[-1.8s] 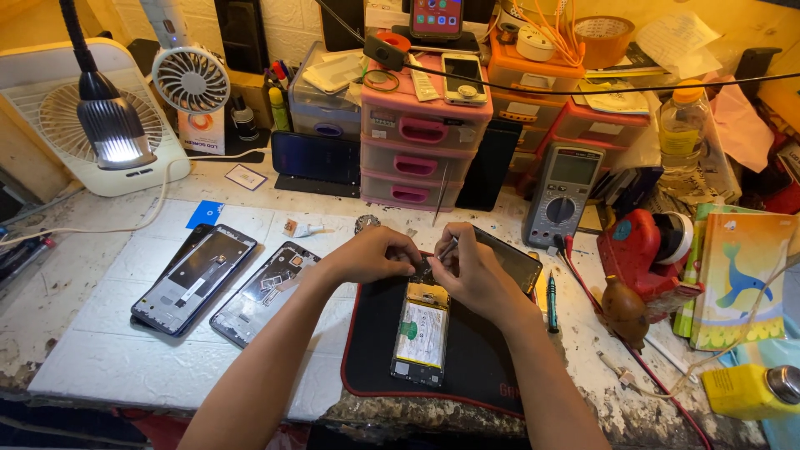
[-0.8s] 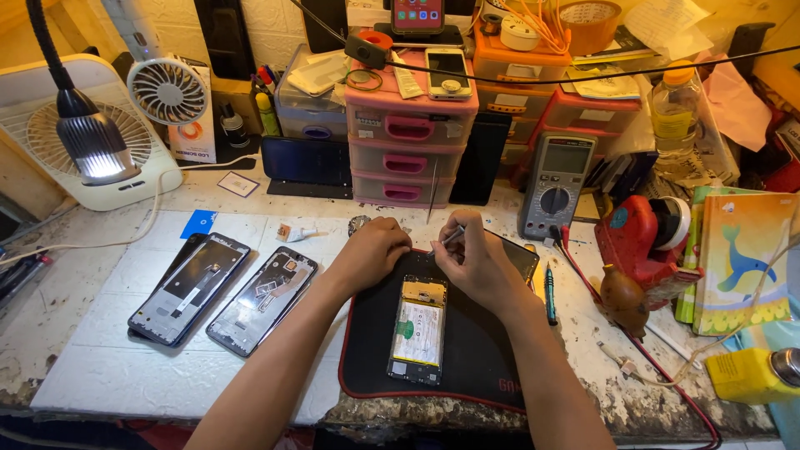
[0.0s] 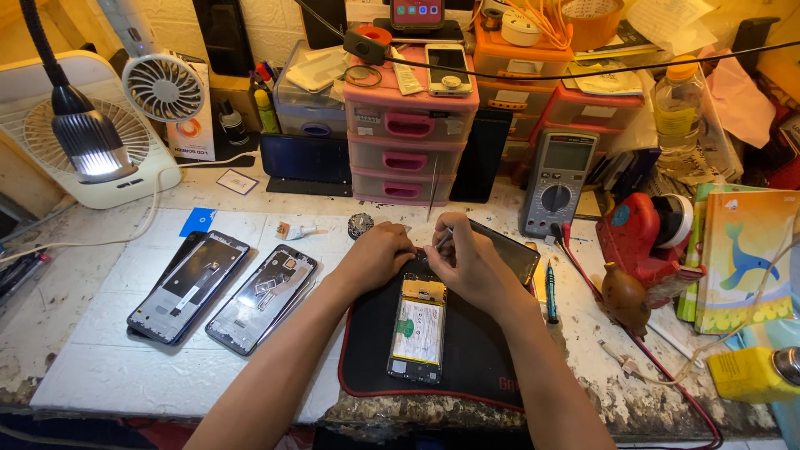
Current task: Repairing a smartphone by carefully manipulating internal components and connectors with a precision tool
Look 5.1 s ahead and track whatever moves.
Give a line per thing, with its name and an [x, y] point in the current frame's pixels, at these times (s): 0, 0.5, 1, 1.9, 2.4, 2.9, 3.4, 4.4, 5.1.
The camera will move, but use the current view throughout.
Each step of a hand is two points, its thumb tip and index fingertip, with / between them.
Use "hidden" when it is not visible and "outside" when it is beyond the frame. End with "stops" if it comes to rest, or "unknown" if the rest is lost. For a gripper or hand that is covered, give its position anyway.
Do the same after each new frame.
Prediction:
thin metal precision screwdriver: [441, 240] [446, 237] [424, 259] [421, 260] [418, 260] [413, 264] [405, 266] [413, 264] [419, 260]
right hand: [431, 248]/[439, 232] [434, 248]/[443, 229] [408, 271]/[417, 251] [407, 272]/[413, 252] [405, 275]/[410, 256] [400, 273]/[405, 259] [398, 277]/[398, 264] [403, 270]/[407, 266] [413, 274]/[412, 259]

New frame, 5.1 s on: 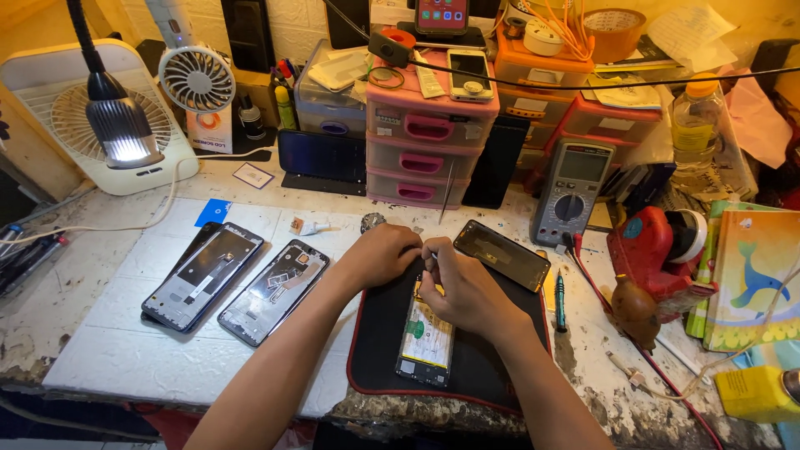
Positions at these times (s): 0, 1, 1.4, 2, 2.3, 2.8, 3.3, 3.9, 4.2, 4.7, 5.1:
thin metal precision screwdriver: [432, 261] [459, 249] [466, 247] [461, 249] [461, 248] [461, 247] [464, 244] [465, 244] [451, 250] [432, 251] [457, 240]
left hand: [417, 252]/[418, 253] [410, 253]/[413, 250] [413, 257]/[414, 257] [416, 260]/[415, 260] [416, 259]/[414, 260] [416, 258]/[412, 264] [410, 256]/[412, 262] [415, 257]/[411, 262] [414, 256]/[413, 259] [414, 254]/[414, 257] [440, 263]/[450, 258]
right hand: [426, 274]/[426, 260] [457, 252]/[462, 243] [462, 248]/[470, 237] [460, 252]/[465, 236] [459, 252]/[461, 236] [458, 252]/[460, 235] [458, 254]/[461, 237] [459, 255]/[460, 238] [450, 260]/[448, 243] [435, 264]/[435, 250] [448, 246]/[453, 225]

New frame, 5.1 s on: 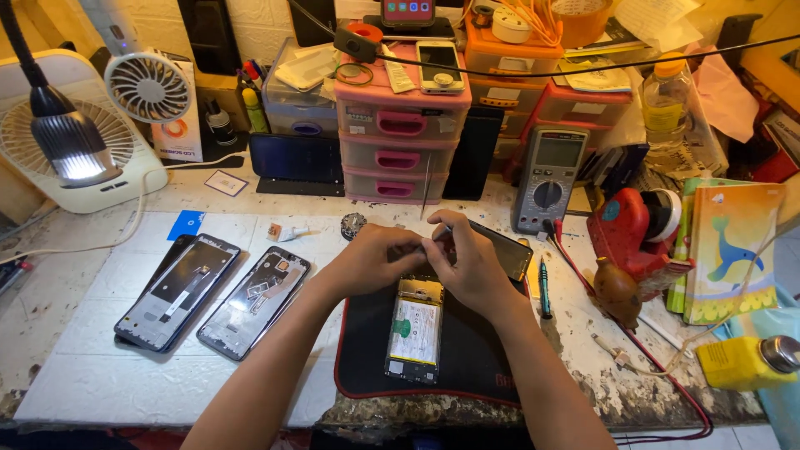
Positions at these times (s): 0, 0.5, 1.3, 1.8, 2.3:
thin metal precision screwdriver: [436, 236] [401, 204] [405, 206] [407, 207] [398, 201]
small black motherboard cover: [416, 266] [416, 266] [416, 266] [420, 258] [430, 250]
left hand: [421, 261]/[431, 255] [390, 223]/[390, 219] [390, 227]/[391, 221] [393, 228]/[393, 221] [387, 224]/[387, 226]
right hand: [428, 243]/[431, 221] [425, 296]/[402, 254] [424, 296]/[402, 256] [435, 263]/[411, 238] [447, 247]/[430, 226]

